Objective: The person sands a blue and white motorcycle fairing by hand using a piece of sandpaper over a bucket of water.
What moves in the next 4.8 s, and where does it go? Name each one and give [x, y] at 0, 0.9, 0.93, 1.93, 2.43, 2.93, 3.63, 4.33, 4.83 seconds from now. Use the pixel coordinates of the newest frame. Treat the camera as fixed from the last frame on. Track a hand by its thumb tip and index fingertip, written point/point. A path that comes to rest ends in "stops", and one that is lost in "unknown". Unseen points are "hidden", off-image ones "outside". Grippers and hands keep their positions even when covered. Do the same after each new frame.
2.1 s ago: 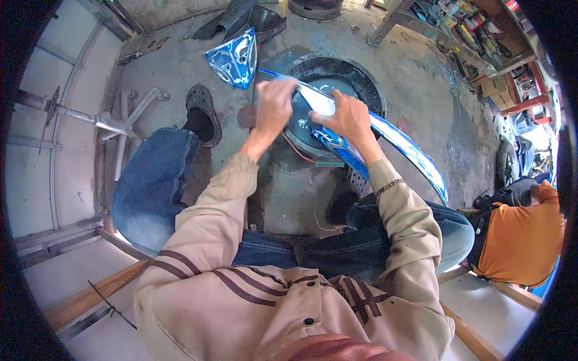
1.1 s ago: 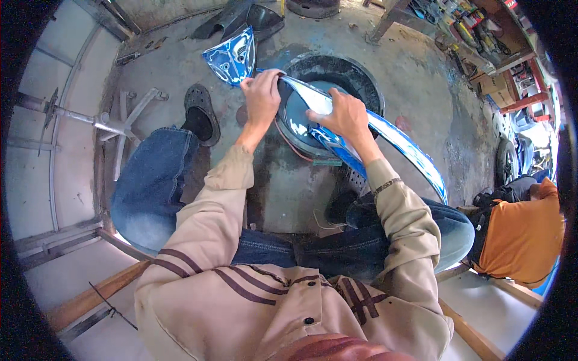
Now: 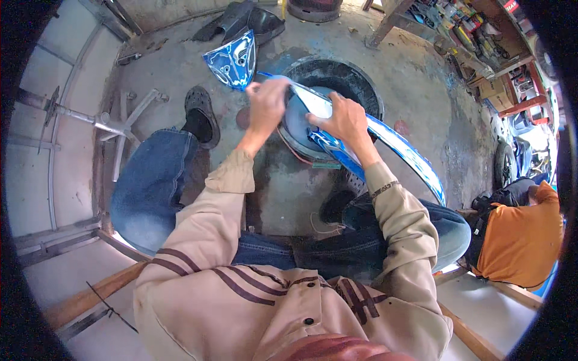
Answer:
round piece of sandpaper: [282, 80] [273, 76] [280, 80] [291, 86] [266, 68] [268, 87] [282, 85] [292, 88] [293, 89]
left hand: [282, 89]/[289, 83] [281, 88]/[286, 82] [286, 92]/[292, 87] [289, 97]/[297, 92] [265, 70]/[268, 65] [269, 74]/[268, 71] [284, 88]/[285, 78] [290, 92]/[294, 87] [287, 88]/[290, 83]

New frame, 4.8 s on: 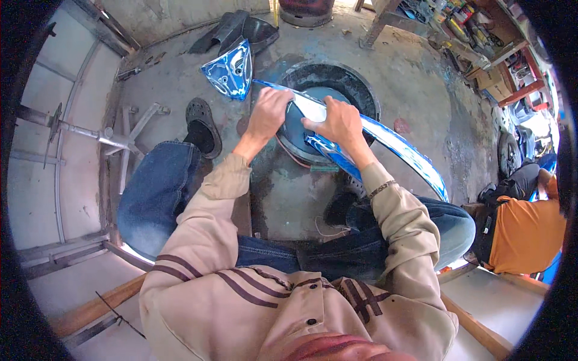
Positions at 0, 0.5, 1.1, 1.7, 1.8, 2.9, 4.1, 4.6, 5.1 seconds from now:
round piece of sandpaper: [289, 96] [285, 95] [294, 99] [274, 85] [286, 93] [288, 94] [292, 99] [284, 92] [270, 83]

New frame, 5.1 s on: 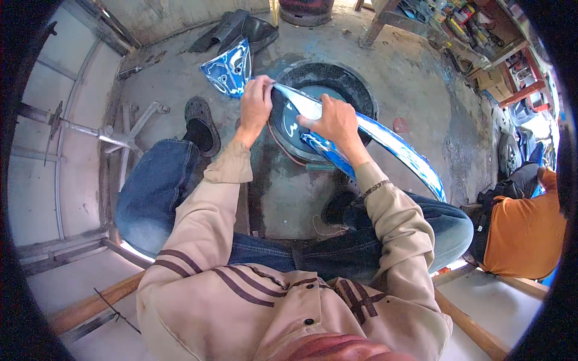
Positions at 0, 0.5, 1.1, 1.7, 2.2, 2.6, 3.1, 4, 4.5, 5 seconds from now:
round piece of sandpaper: [269, 82] [284, 88] [267, 83] [271, 82] [280, 87] [262, 81] [297, 100] [256, 76] [282, 92] [258, 82]
left hand: [276, 91]/[279, 86] [283, 94]/[285, 91] [272, 88]/[273, 84] [277, 90]/[278, 86] [279, 89]/[280, 86] [274, 89]/[275, 84] [290, 105]/[295, 99] [267, 82]/[268, 80] [285, 96]/[287, 91] [266, 83]/[268, 79]

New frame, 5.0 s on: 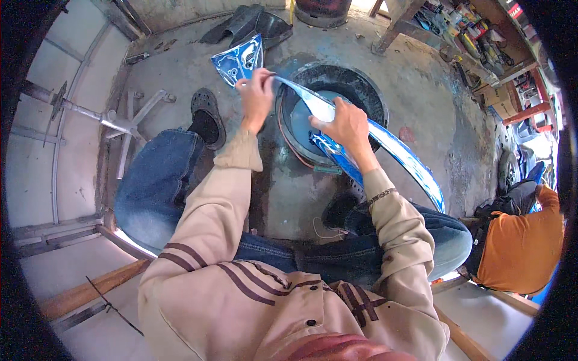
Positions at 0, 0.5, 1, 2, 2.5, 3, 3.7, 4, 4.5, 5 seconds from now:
round piece of sandpaper: [269, 78] [276, 78] [282, 80] [273, 78] [279, 80] [274, 79] [315, 121] [313, 126] [296, 100] [305, 111]
left hand: [277, 79]/[280, 75] [280, 81]/[282, 78] [282, 83]/[283, 79] [274, 81]/[276, 78] [284, 84]/[286, 80] [281, 85]/[282, 80] [309, 123]/[316, 117] [308, 128]/[312, 123] [302, 111]/[305, 103] [310, 110]/[313, 102]
right hand: [311, 120]/[335, 109] [313, 120]/[337, 110] [313, 120]/[337, 109] [310, 119]/[335, 106] [311, 121]/[335, 108] [311, 120]/[336, 107] [329, 105]/[336, 106] [329, 104]/[336, 106] [330, 104]/[339, 105] [333, 158]/[347, 101]

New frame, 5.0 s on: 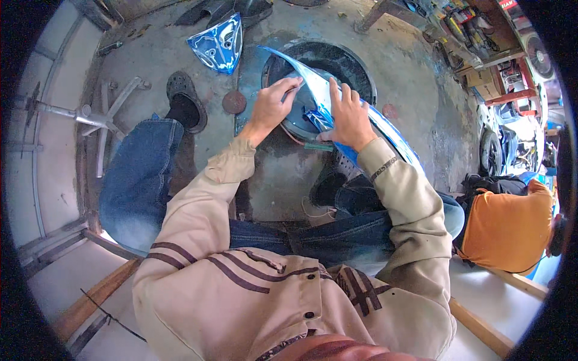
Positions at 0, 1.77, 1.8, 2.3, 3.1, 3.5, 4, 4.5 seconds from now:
round piece of sandpaper: [291, 89] [290, 73] [302, 83] [298, 74] [297, 73] [310, 97] [306, 80] [298, 76]
left hand: [296, 88]/[299, 80] [298, 87]/[302, 77] [301, 90]/[306, 80] [305, 84]/[308, 78] [304, 86]/[303, 73] [311, 97]/[310, 79] [303, 84]/[304, 71] [306, 85]/[309, 77]

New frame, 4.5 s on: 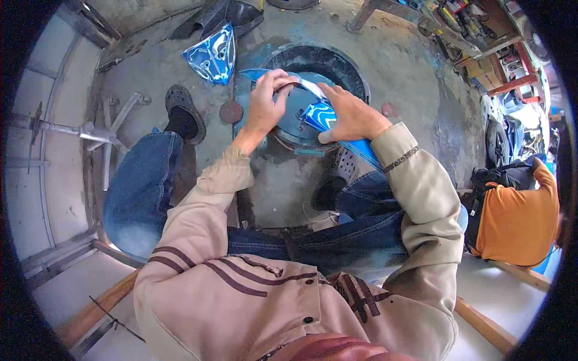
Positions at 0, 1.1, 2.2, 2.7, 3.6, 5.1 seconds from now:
round piece of sandpaper: [288, 82] [292, 82] [279, 72] [299, 83] [288, 78] [292, 79]
left hand: [296, 91]/[299, 81] [299, 94]/[303, 88] [288, 80]/[286, 74] [307, 92]/[307, 84] [298, 85]/[297, 78] [295, 85]/[293, 78]

